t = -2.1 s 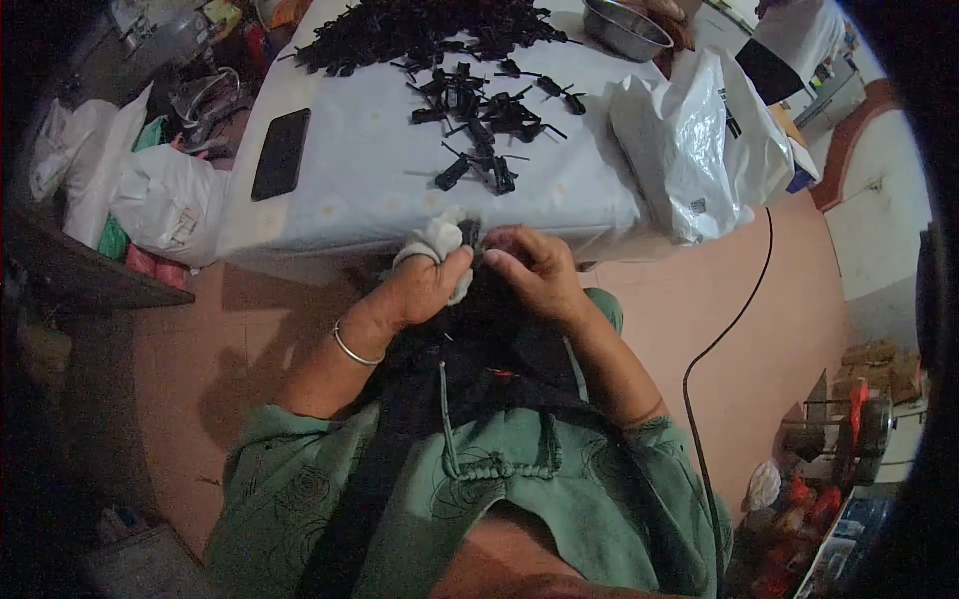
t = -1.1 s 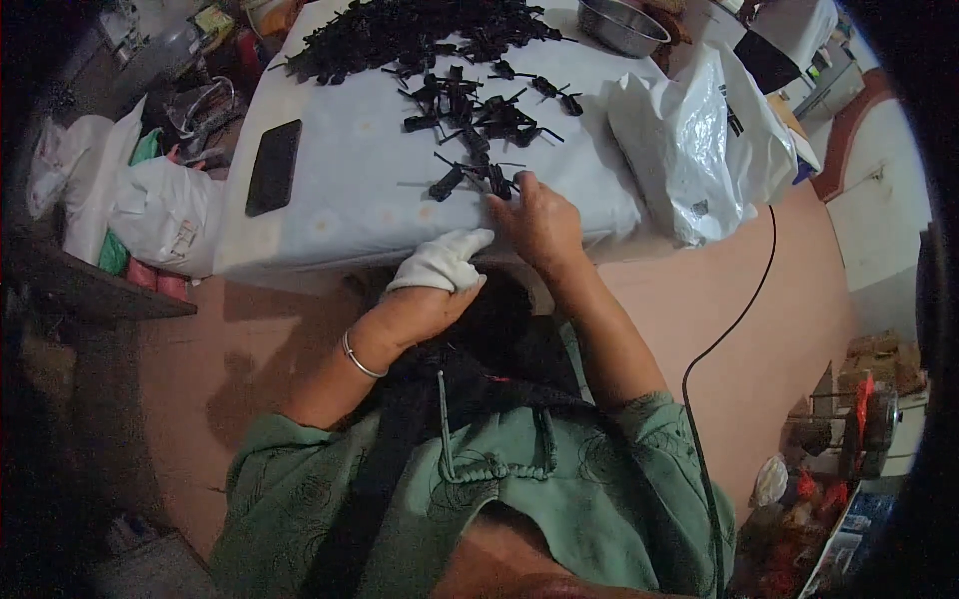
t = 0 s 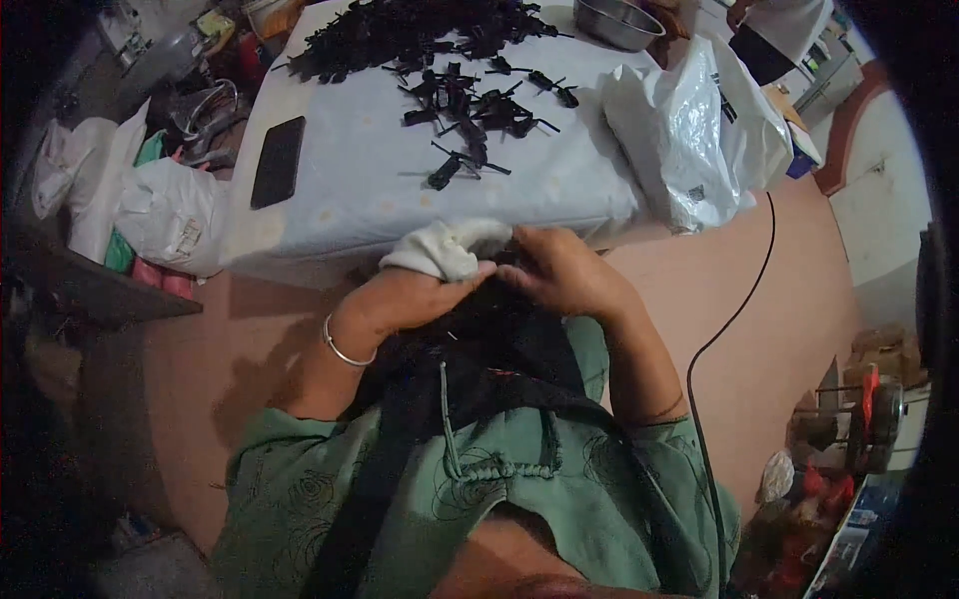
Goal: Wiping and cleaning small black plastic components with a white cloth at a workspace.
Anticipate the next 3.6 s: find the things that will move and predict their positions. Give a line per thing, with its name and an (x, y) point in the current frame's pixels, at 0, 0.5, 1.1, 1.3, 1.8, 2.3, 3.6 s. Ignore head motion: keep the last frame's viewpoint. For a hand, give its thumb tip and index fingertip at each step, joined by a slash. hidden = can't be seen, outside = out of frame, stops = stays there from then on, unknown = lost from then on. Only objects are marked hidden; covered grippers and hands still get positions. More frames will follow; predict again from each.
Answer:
white cloth: (441, 250) (435, 244) (422, 240) (423, 244) (421, 250) (421, 233) (432, 246)
black plastic component: (502, 255) (475, 236) (472, 236) (469, 238) (462, 237) (451, 221) hidden
left hand: (488, 261)/(493, 239) (478, 247)/(479, 224) (478, 247)/(479, 225) (476, 251)/(476, 231) (468, 246)/(465, 219) (453, 234)/(458, 206) (474, 252)/(476, 229)
right hand: (508, 270)/(521, 252) (482, 243)/(498, 246) (497, 238)/(505, 256) (487, 245)/(496, 256) (480, 241)/(479, 256) (496, 253)/(500, 248) (511, 179)/(519, 180)

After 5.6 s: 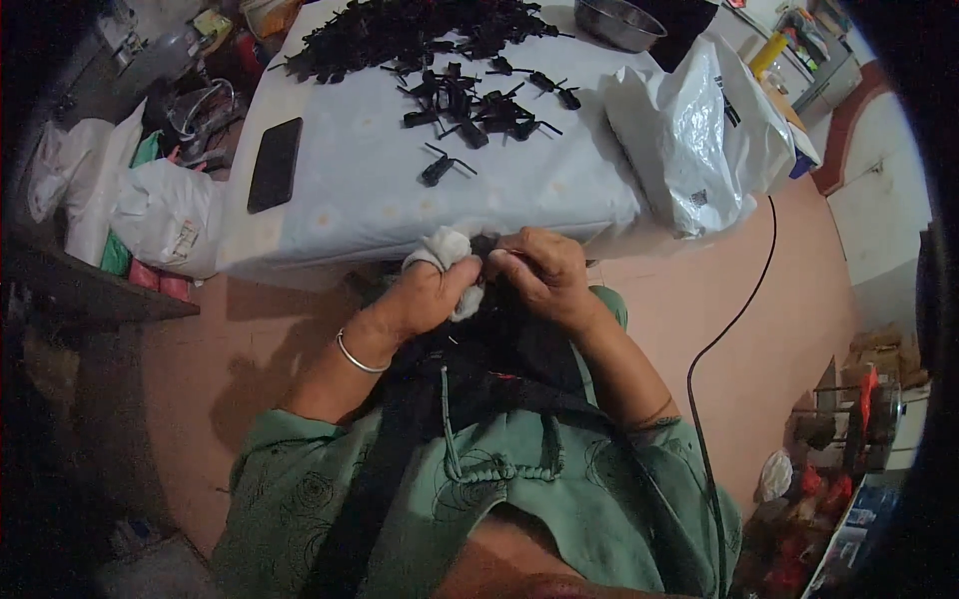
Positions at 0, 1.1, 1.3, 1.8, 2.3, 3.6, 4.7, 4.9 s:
white cloth: (444, 255) (444, 252) (434, 254) (414, 254) (436, 281) (437, 260) (445, 250) (444, 251)
black plastic component: (482, 246) (472, 235) (457, 236) hidden hidden hidden hidden hidden
black plastic component: (436, 171) (436, 171) (436, 171) (442, 176) (498, 301) (477, 239) stops
left hand: (468, 251)/(480, 233) (475, 260)/(481, 241) (468, 258)/(472, 240) (458, 255)/(465, 229) (482, 313)/(501, 290) (475, 254)/(479, 233) (477, 253)/(481, 226) (475, 260)/(484, 234)
right hand: (498, 258)/(505, 249) (475, 249)/(485, 264) (463, 245)/(472, 265) (480, 172)/(489, 173) (493, 264)/(488, 280) (479, 239)/(474, 258) (482, 245)/(492, 263) (477, 247)/(483, 265)

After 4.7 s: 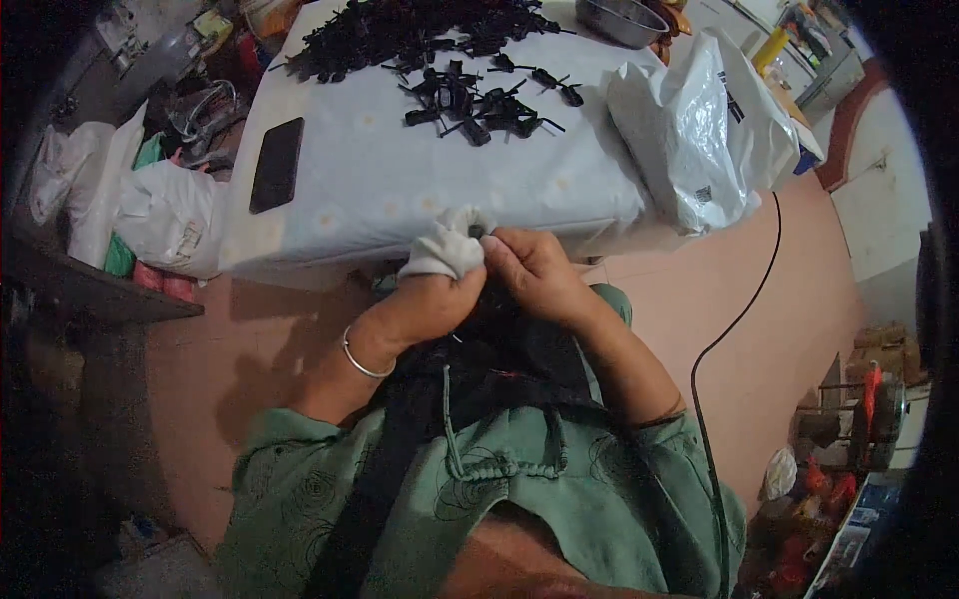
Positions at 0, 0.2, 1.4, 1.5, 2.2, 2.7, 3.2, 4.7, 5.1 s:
white cloth: (447, 249) (445, 249) (416, 230) (417, 230) (431, 233) (433, 241) (436, 260) (447, 256) (437, 256)
black plastic component: (526, 127) (526, 127) (521, 167) (513, 186) (492, 224) (494, 229) (483, 238) (479, 236) (464, 223)
left hand: (479, 251)/(483, 224) (477, 258)/(487, 232) (455, 228)/(455, 206) (461, 228)/(467, 203) (488, 231)/(486, 226) (479, 244)/(483, 220) (480, 255)/(482, 234) (482, 258)/(487, 241) (476, 257)/(477, 234)
right hand: (484, 243)/(494, 261) (479, 244)/(486, 263) (546, 182)/(559, 184) (546, 196)/(560, 199) (471, 299)/(476, 277) (481, 267)/(493, 257) (486, 245)/(496, 258) (479, 249)/(486, 269) (481, 224)/(490, 238)

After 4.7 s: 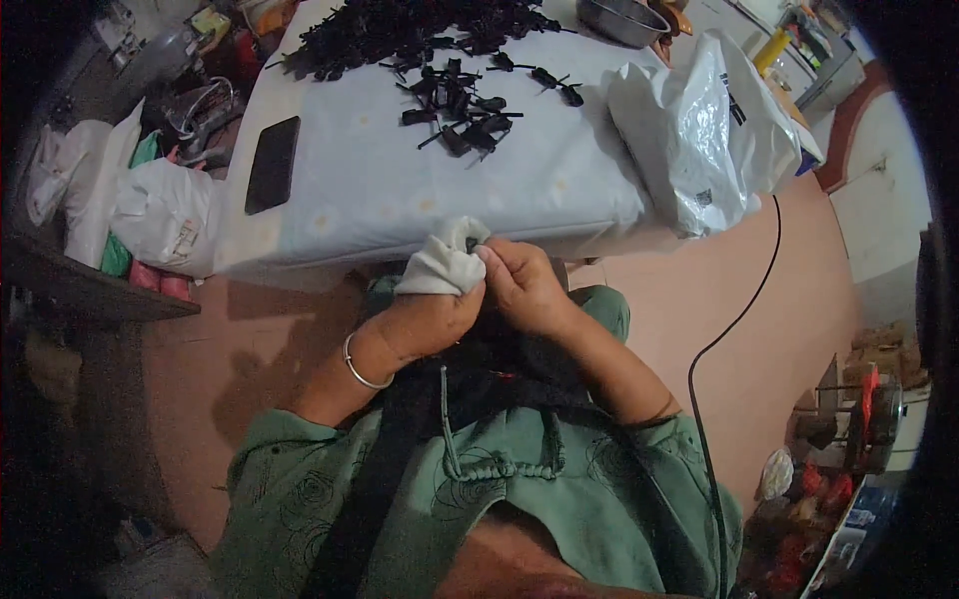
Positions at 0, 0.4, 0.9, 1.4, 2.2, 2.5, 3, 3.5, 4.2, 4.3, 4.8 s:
white cloth: (442, 261) (433, 260) (416, 246) (405, 245) (418, 246) (432, 264) (427, 255) (419, 243) (442, 256) stops
black plastic component: (478, 138) (478, 138) (503, 166) (451, 238) (477, 233) (480, 263) (479, 255) (460, 238) (480, 250) stops
left hand: (478, 263)/(483, 245) (472, 261)/(473, 238) (457, 241)/(460, 225) (475, 243)/(466, 215) (476, 248)/(463, 218) (485, 274)/(486, 240) (476, 270)/(478, 238) (469, 251)/(467, 222) (477, 270)/(490, 243) (475, 266)/(488, 240) (482, 263)/(484, 242)
right hand: (475, 254)/(482, 273) (477, 228)/(486, 241) (522, 165)/(523, 167) (522, 210)/(507, 225) (472, 295)/(480, 291) (492, 253)/(508, 248) (493, 258)/(503, 267) (495, 257)/(497, 263) (489, 264)/(497, 271) (489, 262)/(498, 270) (498, 234)/(504, 246)

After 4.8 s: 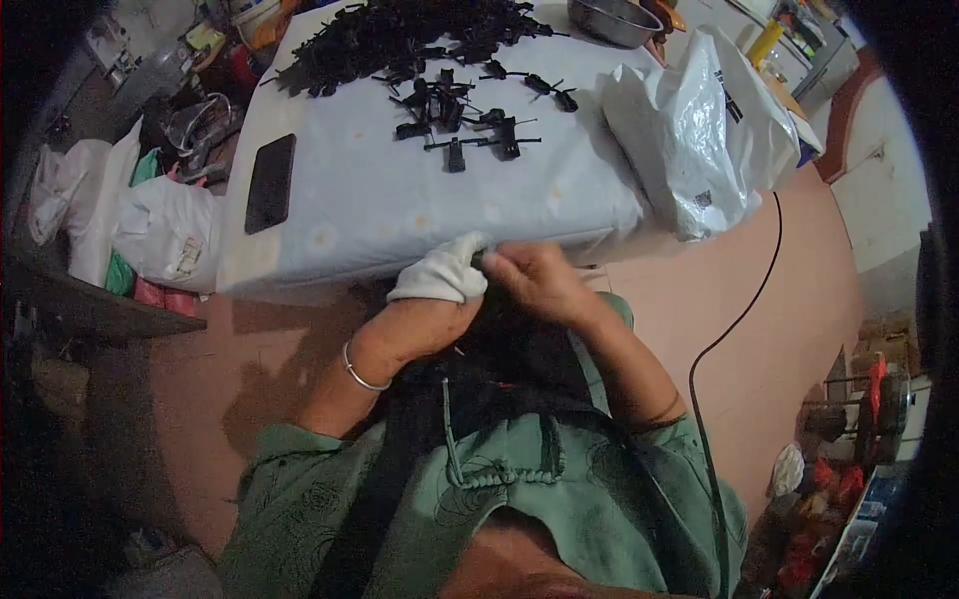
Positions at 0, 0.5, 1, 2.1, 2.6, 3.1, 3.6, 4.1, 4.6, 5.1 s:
white cloth: (441, 274) (421, 260) (428, 260) (424, 267) (433, 276) (416, 255) (428, 264) (439, 274) (431, 276) (419, 255)
black plastic component: hidden (514, 151) (530, 167) (484, 251) (477, 253) (452, 240) (467, 254) (468, 257) hidden hidden
black plastic component: (509, 147) (505, 163) (492, 200) (492, 200) (492, 200) (492, 200) (492, 200) (492, 200) (492, 200) (494, 181)
left hand: (482, 277)/(484, 256) (465, 260)/(464, 237) (472, 256)/(469, 237) (484, 277)/(485, 247) (476, 270)/(476, 244) (459, 252)/(460, 246) (469, 273)/(479, 245) (473, 280)/(478, 267) (473, 279)/(479, 262) (437, 238)/(449, 230)
right hand: (498, 247)/(504, 258) (532, 171)/(539, 172) (543, 175)/(557, 187) (489, 252)/(498, 264) (476, 255)/(470, 274) (487, 277)/(487, 276) (485, 267)/(493, 276) (469, 273)/(471, 281) (483, 235)/(502, 237) (495, 216)/(505, 209)

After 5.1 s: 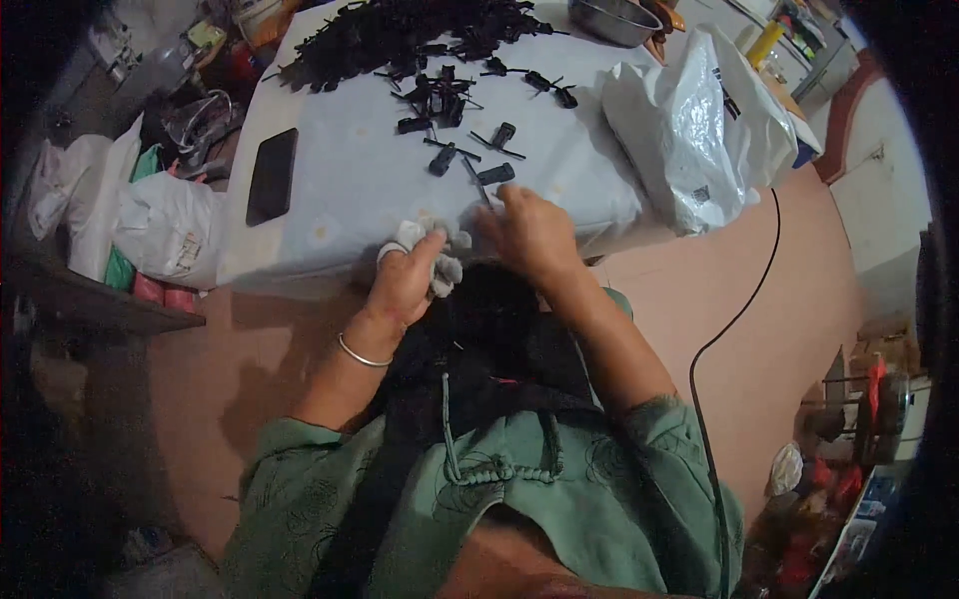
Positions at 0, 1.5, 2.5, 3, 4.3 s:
black plastic component: (494, 175) (466, 246) (462, 246) hidden hidden
black plastic component: (502, 135) (502, 135) (502, 135) (502, 135) (472, 242)
left hand: (438, 232)/(450, 224) (471, 251)/(468, 230) (457, 268)/(460, 241) (469, 254)/(464, 237) (473, 258)/(471, 233)
right hand: (495, 211)/(505, 204) (476, 248)/(475, 262) (476, 257)/(485, 268) (514, 190)/(523, 193) (479, 247)/(486, 266)

